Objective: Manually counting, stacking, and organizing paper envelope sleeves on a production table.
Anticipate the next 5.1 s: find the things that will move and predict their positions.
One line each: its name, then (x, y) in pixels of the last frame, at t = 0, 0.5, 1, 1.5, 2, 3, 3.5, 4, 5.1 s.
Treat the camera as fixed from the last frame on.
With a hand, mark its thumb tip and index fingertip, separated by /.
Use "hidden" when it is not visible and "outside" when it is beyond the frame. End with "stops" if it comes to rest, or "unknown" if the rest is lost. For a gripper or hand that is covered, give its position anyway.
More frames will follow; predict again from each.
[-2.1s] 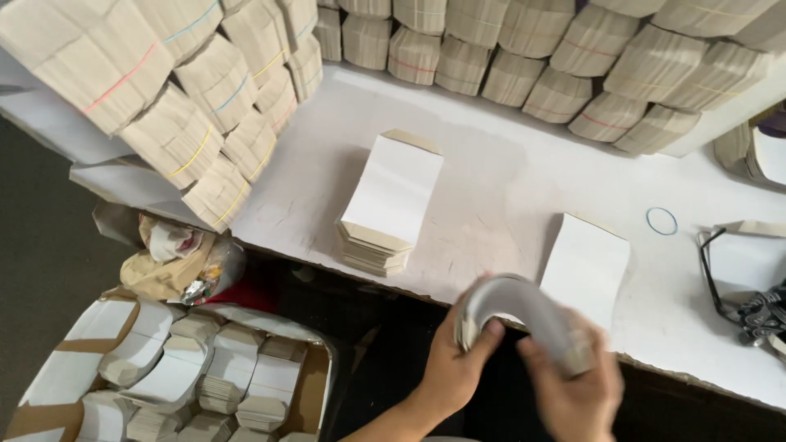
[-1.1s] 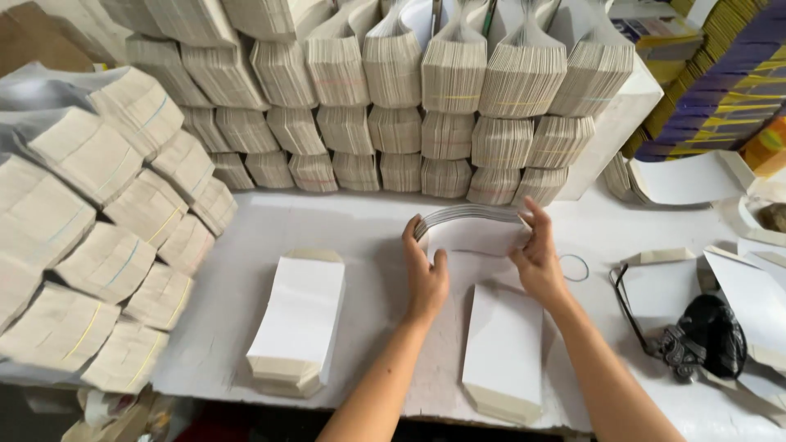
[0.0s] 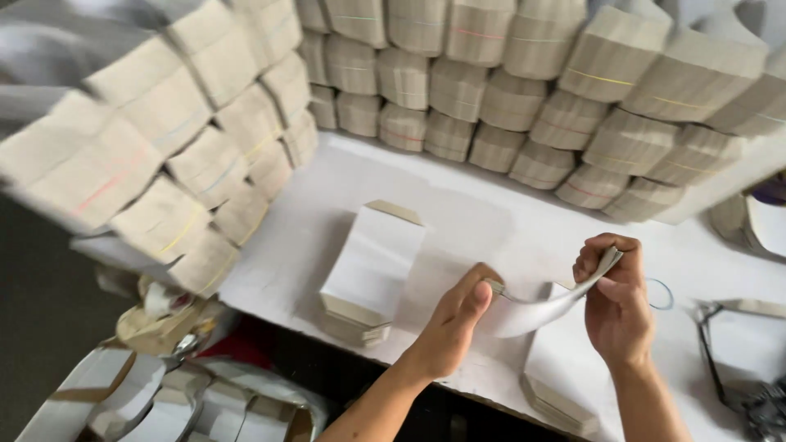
bundle of white envelope sleeves: (550, 307) (380, 261) stops
stack of white envelope sleeves: (567, 366) (567, 366) (567, 366) (567, 366) (567, 366) (503, 403) (490, 388) (493, 380) (522, 429)
left hand: (479, 287)/(510, 307) (336, 335)/(348, 304) (364, 402)/(383, 398) outside (518, 386)/(535, 375) (520, 395)/(522, 346) (470, 347)/(537, 347) (473, 356)/(527, 350) outside/(565, 415)
right hand: (607, 286)/(602, 248) (391, 224)/(394, 180) (405, 245)/(414, 207) (534, 392)/(552, 354) (563, 400)/(576, 370) (515, 434)/(532, 396) (579, 417)/(586, 396) outside outside/(590, 422)

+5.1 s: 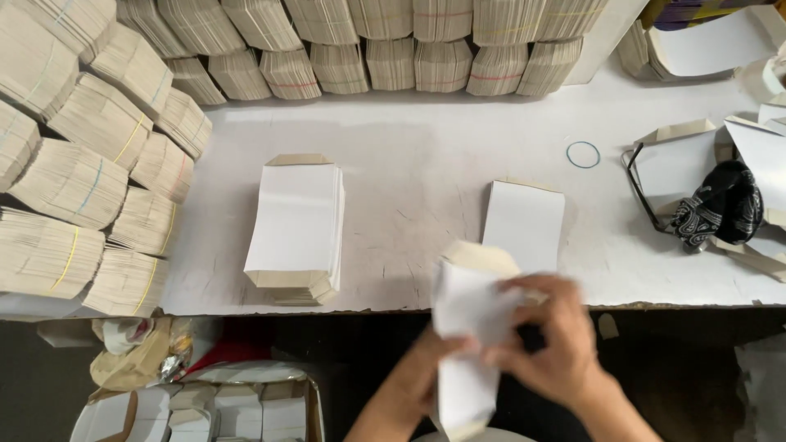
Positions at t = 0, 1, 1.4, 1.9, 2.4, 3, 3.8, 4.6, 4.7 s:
stack of white envelope sleeves: (472, 338) (513, 364) (499, 355) (490, 363) (437, 328) (463, 334) (424, 318) (500, 359) (505, 364)
left hand: (471, 348)/(502, 312) (508, 417)/(523, 331) (507, 392)/(514, 354) (499, 370)/(506, 344) (443, 335)/(459, 293) (470, 355)/(496, 304) (430, 315)/(426, 269) (489, 404)/(513, 357) (495, 406)/(519, 372)
right hand: (489, 342)/(521, 311) (575, 266)/(598, 248) (504, 301)/(513, 271) (518, 308)/(498, 268) (508, 311)/(518, 277) (474, 377)/(498, 339) (498, 332)/(518, 324) (512, 338)/(530, 290) (512, 331)/(530, 292)

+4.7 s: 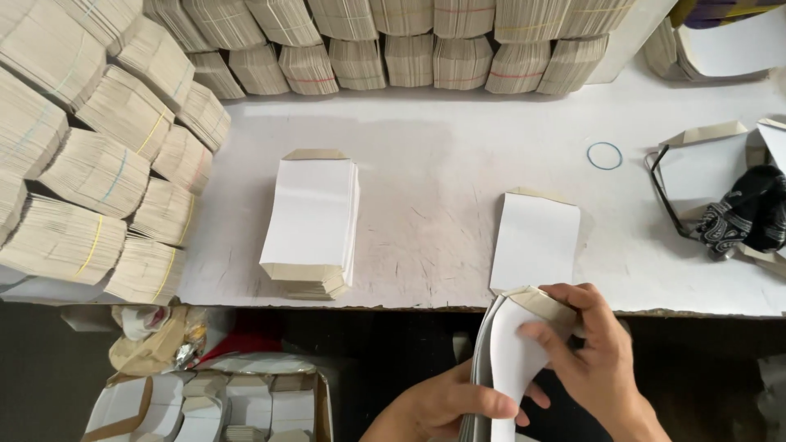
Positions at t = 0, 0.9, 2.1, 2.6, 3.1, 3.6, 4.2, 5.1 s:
stack of white envelope sleeves: (516, 359) (442, 309) (448, 327) (426, 312) (470, 321) (480, 345) (514, 361) (515, 306)
left hand: (507, 401)/(530, 366) (447, 315)/(453, 271) (448, 341)/(470, 288) (426, 317)/(435, 275) (460, 333)/(480, 286) (473, 376)/(501, 304) (509, 397)/(539, 368) (430, 351)/(492, 320)
right hand: (524, 326)/(544, 286) (487, 363)/(517, 358) (536, 349)/(531, 291) (530, 351)/(540, 323) (468, 414)/(487, 390) (486, 366)/(503, 320) (510, 328)/(527, 278) (535, 295)/(554, 282)

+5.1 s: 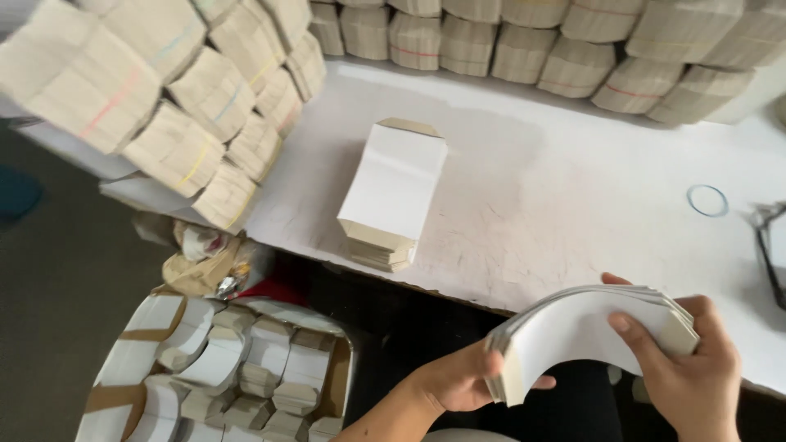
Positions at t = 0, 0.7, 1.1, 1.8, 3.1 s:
stack of white envelope sleeves: (587, 322) (582, 310) (568, 279) (580, 316) (397, 164)
left hand: (494, 342)/(556, 331) (541, 374)/(556, 291) (516, 291)/(501, 250) (535, 326)/(541, 297) (375, 277)/(379, 228)
right hand: (610, 317)/(633, 309) (613, 306)/(624, 266) (621, 303)/(645, 273) (602, 324)/(627, 331) (394, 139)/(391, 98)

